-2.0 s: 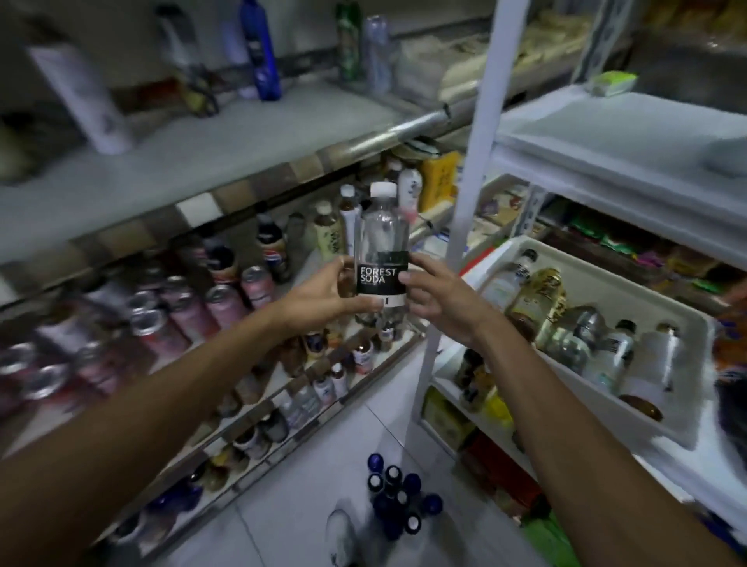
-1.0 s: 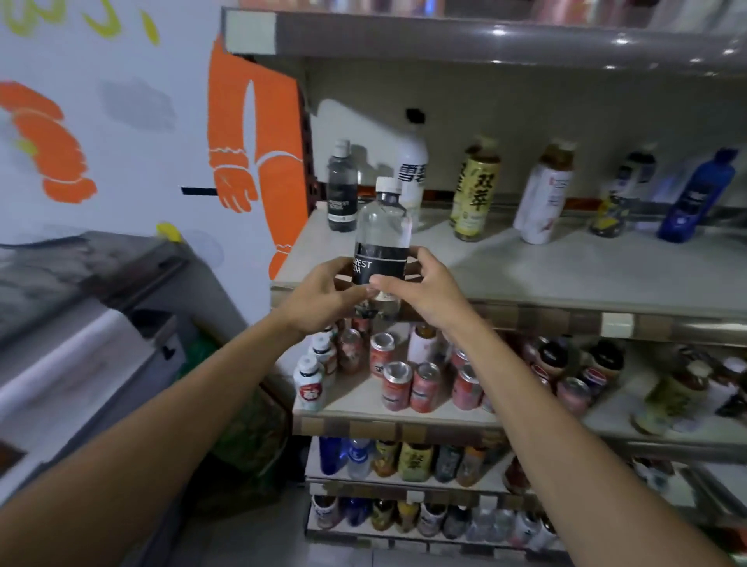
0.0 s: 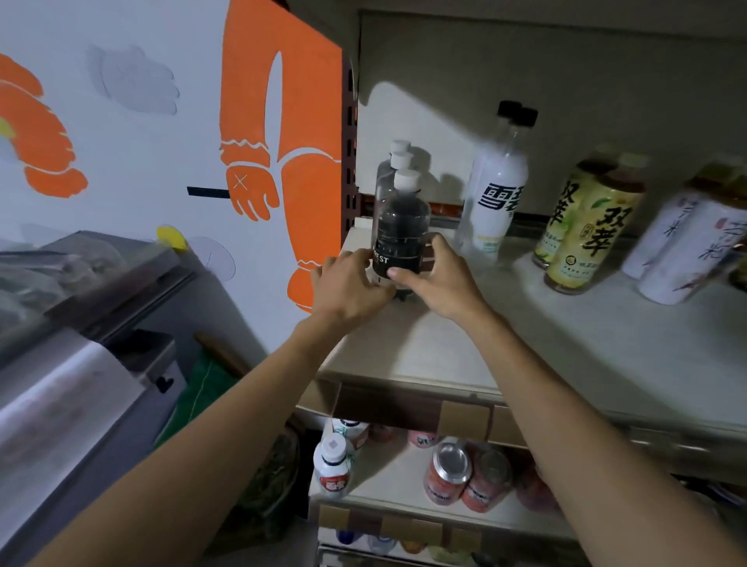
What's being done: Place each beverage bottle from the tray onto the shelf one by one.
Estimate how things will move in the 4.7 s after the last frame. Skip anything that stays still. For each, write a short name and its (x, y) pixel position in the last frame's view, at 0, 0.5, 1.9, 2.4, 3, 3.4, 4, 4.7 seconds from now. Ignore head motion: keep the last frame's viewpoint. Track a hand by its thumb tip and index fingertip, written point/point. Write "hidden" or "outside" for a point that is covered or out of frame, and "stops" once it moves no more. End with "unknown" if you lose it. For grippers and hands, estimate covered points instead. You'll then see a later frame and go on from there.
left hand: (392, 278)/(377, 257) (395, 271)/(379, 272) (385, 274)/(364, 257) (514, 352)/(521, 326) unknown
right hand: (386, 272)/(410, 250) (384, 266)/(403, 245) (398, 274)/(407, 257) (543, 367)/(558, 342) unknown

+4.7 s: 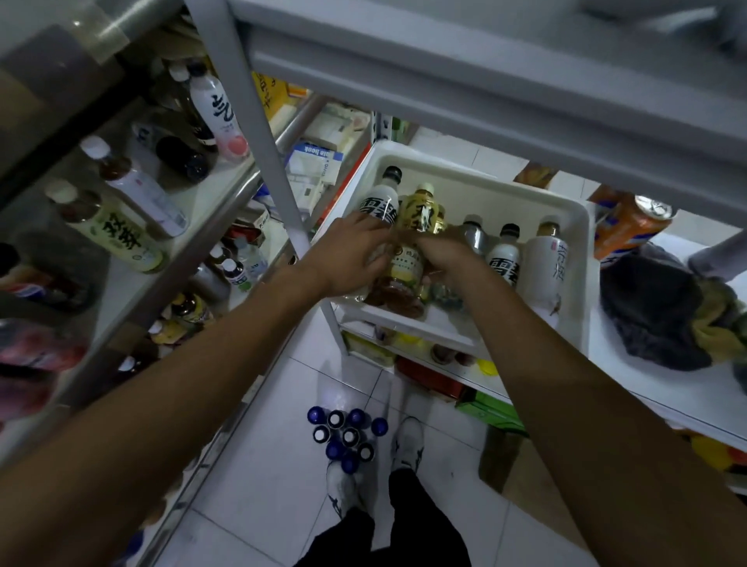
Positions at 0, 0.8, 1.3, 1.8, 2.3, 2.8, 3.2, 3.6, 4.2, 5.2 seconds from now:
yellow-label tea bottle: (411, 249) (418, 246) (217, 344) outside hidden hidden hidden hidden hidden hidden
left hand: (387, 253)/(396, 239) (412, 303)/(386, 271) (249, 422)/(222, 371) outside unknown
right hand: (392, 233)/(405, 247) (404, 239)/(431, 237) (223, 369)/(246, 309) outside unknown

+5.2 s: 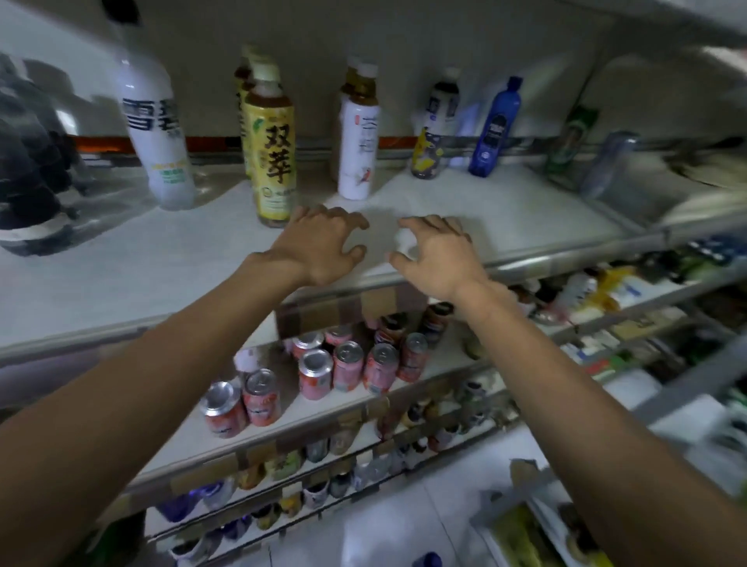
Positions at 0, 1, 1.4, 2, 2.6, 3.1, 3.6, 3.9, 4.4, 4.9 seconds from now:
white Sprite bottle with black cap: (746, 475) (746, 475) (746, 475) outside outside outside outside (699, 440) (507, 289) (353, 191)
left hand: (373, 243)/(373, 219) outside outside (741, 480)/outside (741, 468)/(722, 450) outside/(729, 517) (733, 559)/(700, 542) (680, 547)/(660, 519) (490, 394)/(473, 359) (360, 291)/(352, 266)
right hand: (393, 255)/(408, 223) outside outside outside/(744, 478) outside/(740, 476) outside (732, 494)/(709, 483) (682, 466)/(676, 434) (493, 345)/(504, 300) (349, 246)/(360, 200)

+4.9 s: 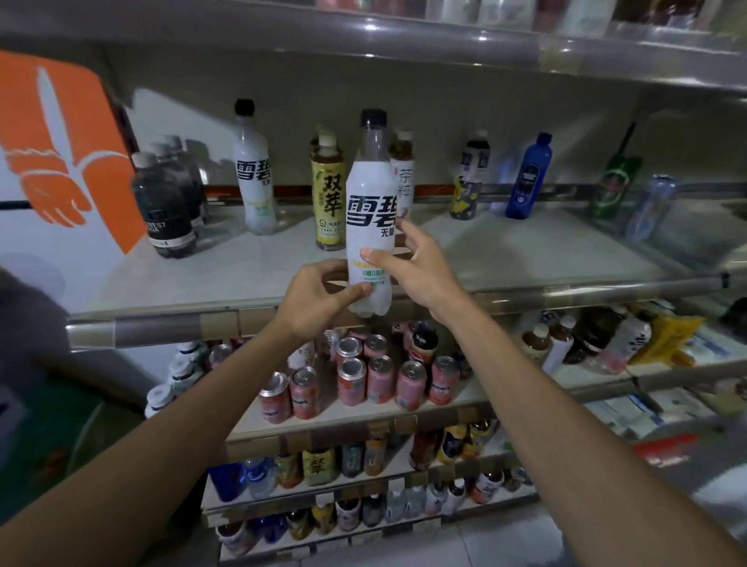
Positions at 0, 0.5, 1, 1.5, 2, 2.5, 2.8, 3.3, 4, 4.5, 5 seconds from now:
white Sprite bottle with black cap: (371, 216) (277, 202) (252, 184) (256, 182) (258, 181) (258, 176) (257, 182) (257, 182) hidden hidden hidden
left hand: (369, 285)/(367, 269) (277, 256)/(276, 253) (254, 238)/(241, 241) (255, 232)/(240, 232) (253, 231)/(244, 229) (253, 229)/(243, 226) (247, 232)/(247, 236) (388, 333)/(399, 305) outside outside outside
right hand: (362, 252)/(377, 223) (273, 235)/(285, 210) (243, 222)/(258, 200) (243, 213)/(258, 205) (246, 213)/(259, 207) (259, 228)/(268, 225) (289, 251)/(296, 246) (414, 350)/(430, 326) outside outside outside

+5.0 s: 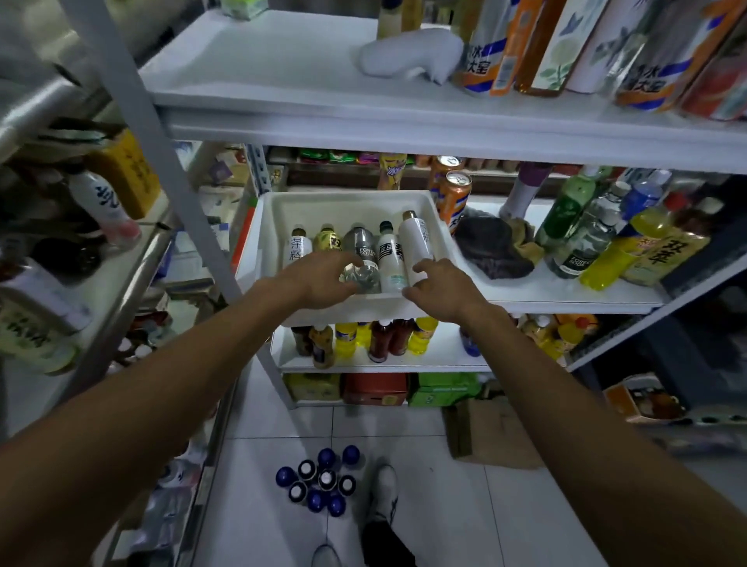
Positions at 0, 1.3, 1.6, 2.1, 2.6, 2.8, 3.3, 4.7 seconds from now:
white Sprite bottle with black cap: (391, 257) (391, 257) (391, 257) (391, 257) (381, 254) (381, 254) (382, 256) (305, 262)
white-label tea bottle: (417, 246) (413, 262) stops
left hand: (358, 283)/(359, 258) (357, 250)/(364, 246) (366, 260)/(366, 265) (348, 259)/(354, 251) (330, 262)/(337, 255) (332, 261)/(339, 253) (329, 261)/(336, 253) (304, 297)/(303, 283)
right hand: (404, 288)/(415, 267) (402, 251)/(427, 244) (380, 269)/(392, 264) (379, 269)/(399, 260) (377, 283)/(392, 268) (376, 278)/(394, 263) (374, 272)/(395, 267) (292, 266)/(299, 256)

